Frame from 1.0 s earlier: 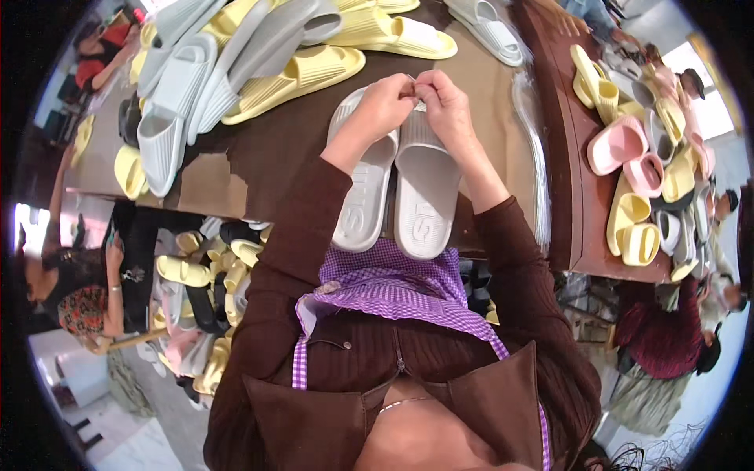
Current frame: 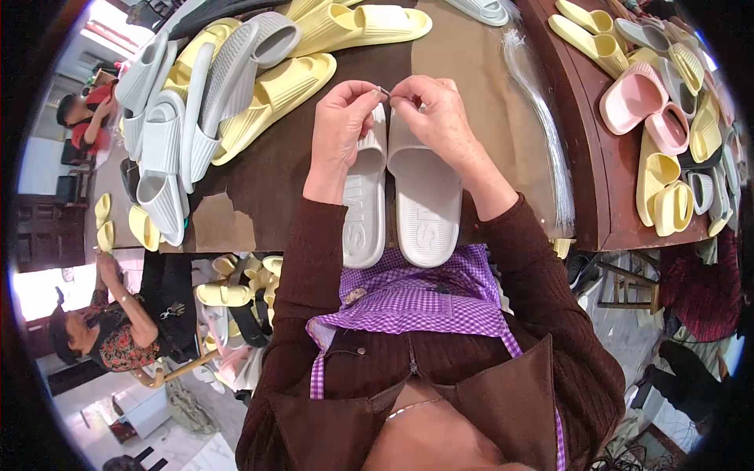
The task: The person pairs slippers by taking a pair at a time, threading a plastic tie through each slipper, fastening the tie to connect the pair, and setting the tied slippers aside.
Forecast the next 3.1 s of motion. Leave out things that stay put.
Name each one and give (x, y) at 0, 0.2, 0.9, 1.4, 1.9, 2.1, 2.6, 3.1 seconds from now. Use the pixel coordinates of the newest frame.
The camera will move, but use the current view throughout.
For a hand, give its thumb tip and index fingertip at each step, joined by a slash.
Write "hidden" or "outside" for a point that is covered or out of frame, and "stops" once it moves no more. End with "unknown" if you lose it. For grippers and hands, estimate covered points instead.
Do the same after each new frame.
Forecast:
light gray slipper: (365, 188) (365, 188) (365, 188) (365, 188) (365, 188) (365, 188) (360, 191) (358, 168)
left hand: (376, 92)/(377, 91) (376, 92)/(376, 91) (376, 91)/(378, 90) (376, 89)/(383, 90) (377, 91)/(383, 92) (381, 91)/(385, 91) (372, 97)/(366, 83) (327, 179)/(317, 152)

